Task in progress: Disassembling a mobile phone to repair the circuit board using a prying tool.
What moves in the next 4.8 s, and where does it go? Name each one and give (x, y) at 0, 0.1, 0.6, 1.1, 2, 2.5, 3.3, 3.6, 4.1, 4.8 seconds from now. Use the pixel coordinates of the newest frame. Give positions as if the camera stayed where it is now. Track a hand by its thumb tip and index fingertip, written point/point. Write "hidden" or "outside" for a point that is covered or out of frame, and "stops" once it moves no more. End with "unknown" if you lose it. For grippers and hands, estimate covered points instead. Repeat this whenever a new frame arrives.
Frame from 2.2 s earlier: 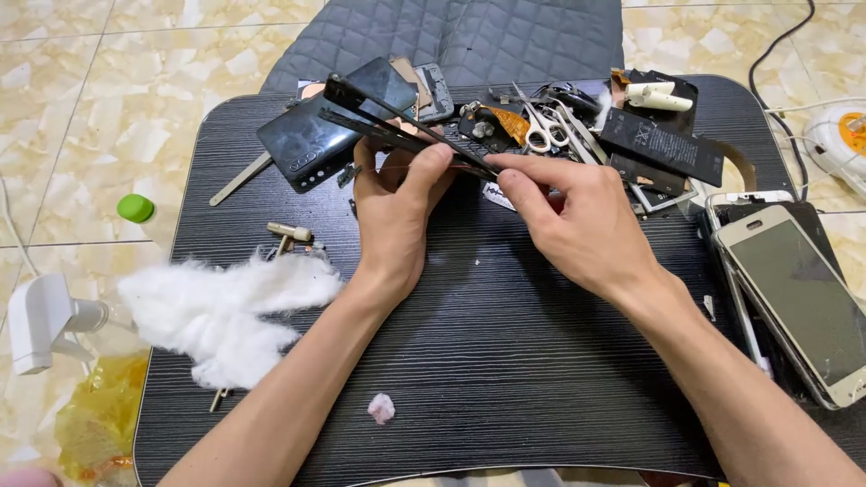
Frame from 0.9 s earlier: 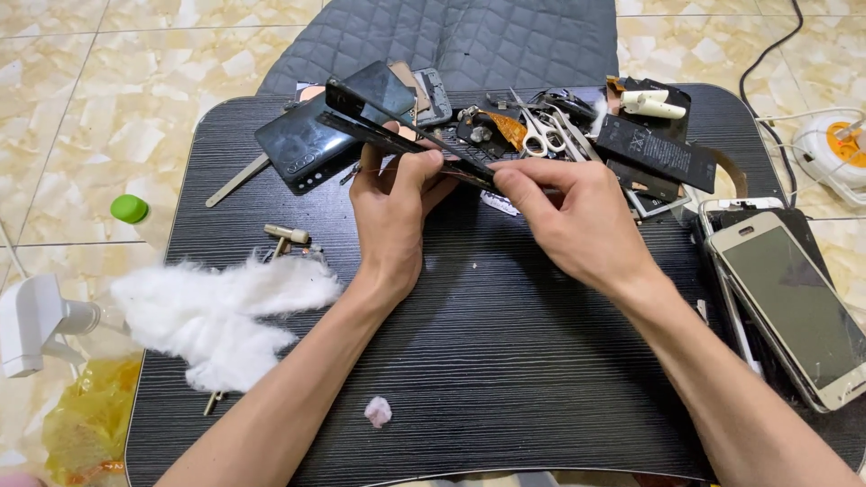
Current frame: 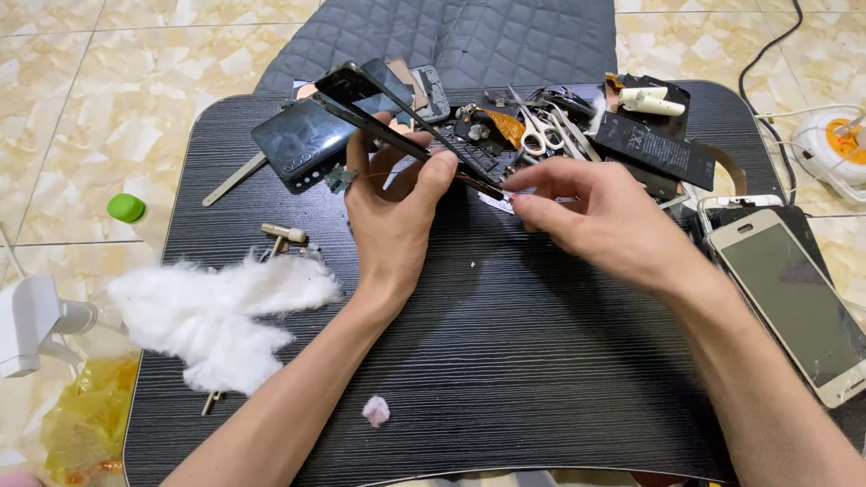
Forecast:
black partly disassembled phone: (403, 133) (404, 135) (399, 122) (396, 121) (405, 123) (392, 132) (369, 125) (365, 126) (356, 122) (352, 127)
red-handled prying tool: (514, 198) (509, 201) (497, 197) (495, 187) (492, 197) (503, 216) (487, 188) (483, 190) (475, 192) (464, 194)
left hand: (443, 157)/(394, 121) (455, 165)/(394, 116) (447, 146)/(382, 102) (441, 138)/(378, 104) (456, 147)/(370, 113) (450, 158)/(376, 117) (407, 122)/(363, 122) (395, 128)/(361, 118) (381, 128)/(359, 109) (357, 133)/(365, 114)
right hand: (514, 203)/(498, 196) (511, 203)/(503, 213) (498, 194)/(486, 206) (505, 182)/(498, 179) (494, 193)/(520, 210) (485, 229)/(517, 264) (491, 195)/(479, 204) (491, 199)/(482, 197) (482, 213)/(478, 209) (467, 204)/(464, 224)

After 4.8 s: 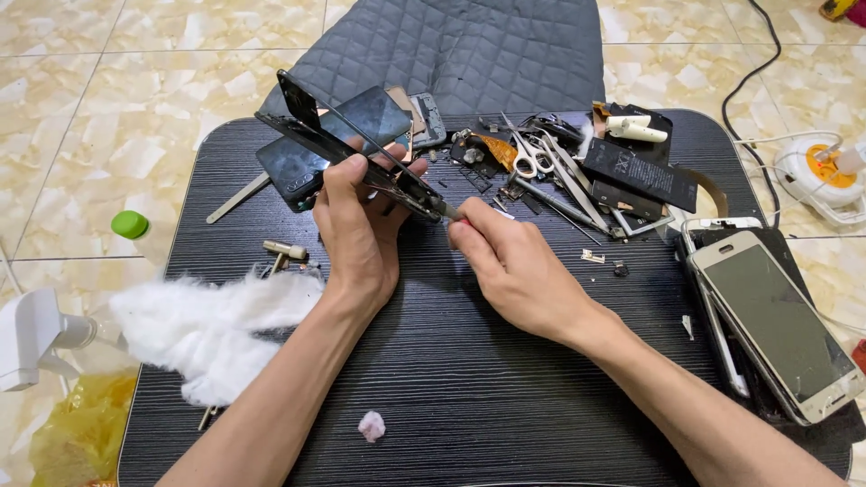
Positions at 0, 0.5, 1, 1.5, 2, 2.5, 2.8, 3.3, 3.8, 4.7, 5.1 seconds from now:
black partly disassembled phone: (352, 152) (359, 151) (361, 148) (360, 154) (355, 143) (362, 149) (362, 147) (370, 149) (378, 155) stops
red-handled prying tool: (457, 215) (459, 212) (460, 208) (462, 205) (460, 218) (494, 261) (467, 249) hidden hidden hidden hidden
left hand: (357, 157)/(364, 139) (386, 156)/(360, 139) (393, 155)/(360, 142) (400, 157)/(339, 158) (383, 150)/(351, 131) (388, 160)/(371, 129) (387, 160)/(369, 131) (398, 162)/(363, 144) (406, 163)/(372, 142) (395, 169)/(368, 137) (397, 171)/(369, 141)
right hand: (460, 224)/(458, 244) (468, 234)/(473, 241) (475, 230)/(473, 235) (481, 217)/(477, 223) (458, 226)/(466, 241) (461, 233)/(471, 265) (450, 223)/(462, 255) (454, 221)/(459, 256) (471, 223)/(443, 198) (474, 214)/(444, 197) (471, 215)/(446, 194)

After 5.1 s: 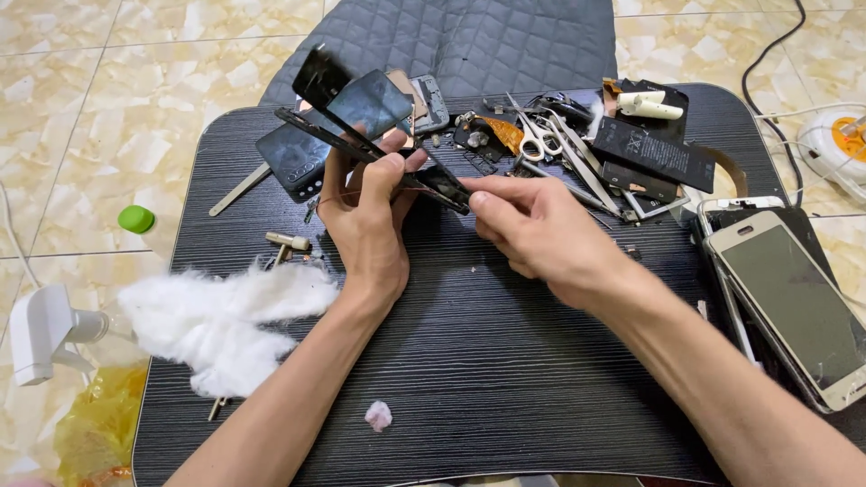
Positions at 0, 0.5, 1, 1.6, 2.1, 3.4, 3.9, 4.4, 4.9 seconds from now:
black partly disassembled phone: (375, 142) (381, 141) (384, 141) (385, 138) (382, 138) (378, 171) stops
red-handled prying tool: hidden hidden (476, 208) (475, 204) hidden (473, 190) stops
left hand: (398, 158)/(368, 127) (416, 162)/(370, 123) (420, 167)/(365, 131) (415, 168)/(364, 133) (422, 166)/(367, 126) (419, 186)/(398, 152) (417, 177)/(413, 161) (422, 169)/(421, 161) (422, 176)/(394, 156)
right hand: (475, 201)/(449, 180) (482, 202)/(454, 188) (482, 197)/(457, 181) (480, 194)/(458, 179) (479, 206)/(454, 188) (487, 184)/(459, 178) (485, 185)/(459, 175) (482, 188)/(454, 177) (488, 194)/(462, 183)

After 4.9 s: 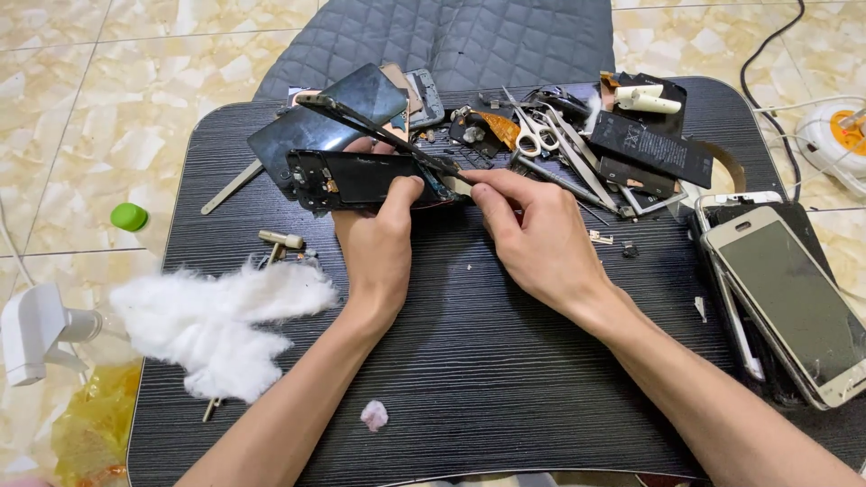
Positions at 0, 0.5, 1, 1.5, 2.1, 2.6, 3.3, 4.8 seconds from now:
black partly disassembled phone: (375, 169) (413, 102) (432, 89) (394, 132) (376, 172) (377, 173) (376, 177) (426, 138)
red-handled prying tool: (467, 189) (490, 163) (498, 160) hidden hidden hidden (461, 177) (552, 164)
left hand: (418, 173)/(389, 152) (356, 159)/(374, 123) (318, 157)/(364, 135) (463, 182)/(390, 128) (411, 168)/(394, 136) (410, 159)/(378, 142) (412, 155)/(376, 151) (402, 143)/(409, 142)
right hand: (484, 191)/(459, 180) (505, 164)/(477, 158) (514, 157)/(488, 152) (493, 175)/(474, 163) (469, 203)/(452, 175) (476, 185)/(455, 171) (477, 186)/(456, 175) (513, 151)/(520, 151)

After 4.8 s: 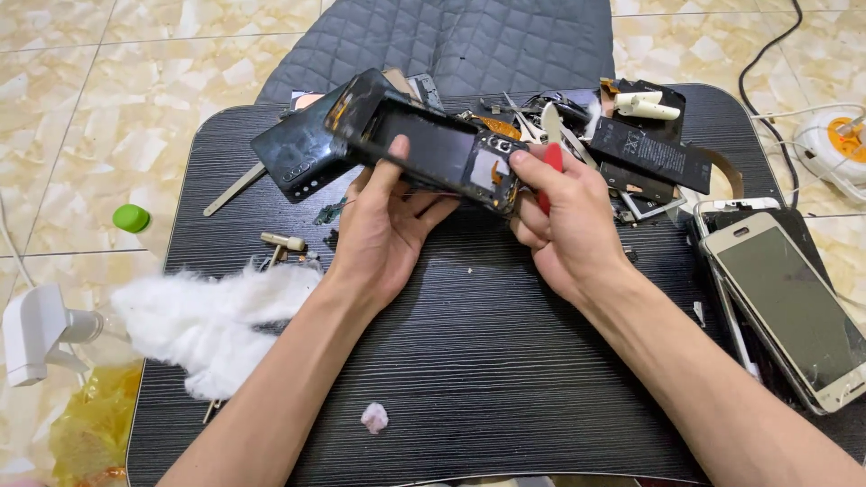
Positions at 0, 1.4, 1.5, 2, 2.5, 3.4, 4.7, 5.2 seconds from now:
black partly disassembled phone: (426, 142) (381, 150) (378, 150) (369, 153) (383, 155) (390, 157) (399, 164) (398, 165)
red-handled prying tool: (551, 169) (489, 207) (486, 205) (469, 240) stops
gray precision screwdriver: hidden hidden hidden hidden (554, 125) (499, 131) (490, 136) (489, 138)
left hand: (402, 147)/(410, 146) (335, 115)/(417, 115) (360, 120)/(415, 118) (344, 127)/(405, 121) (372, 130)/(431, 138) (424, 169)/(431, 143) (415, 156)/(429, 149) (413, 158)/(431, 150)
right hand: (512, 156)/(519, 156) (476, 205)/(480, 190) (475, 204)/(480, 185) (534, 165)/(528, 164) (543, 141)/(558, 131) (494, 128)/(543, 77) (466, 157)/(513, 95) (462, 157)/(516, 98)

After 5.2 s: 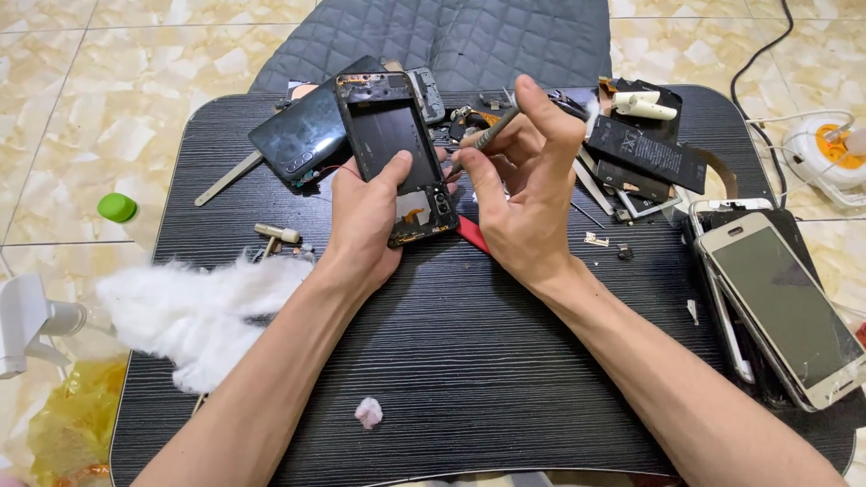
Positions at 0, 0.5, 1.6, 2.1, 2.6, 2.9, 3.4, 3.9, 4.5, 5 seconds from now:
black partly disassembled phone: (396, 157) (395, 157) (396, 155) (394, 155) (391, 156) (391, 150) (384, 145) (372, 136) (352, 136) (357, 139)
gray precision screwdriver: (491, 131) (496, 131) (496, 131) (494, 132) (491, 137) (512, 126) (507, 116) hidden hidden hidden
left hand: (412, 150)/(431, 143) (412, 148)/(425, 138) (412, 150)/(425, 138) (412, 147)/(425, 136) (408, 148)/(422, 141) (409, 141)/(428, 136) (309, 125)/(415, 115) (316, 121)/(401, 101) (296, 124)/(386, 102) (297, 127)/(387, 106)
right hand: (463, 149)/(521, 90) (464, 136)/(537, 81) (462, 139)/(528, 86) (470, 148)/(523, 93) (468, 157)/(517, 103) (492, 132)/(554, 81) (506, 133)/(493, 102) (502, 179)/(498, 156) (484, 208)/(497, 210) (464, 230)/(471, 212)

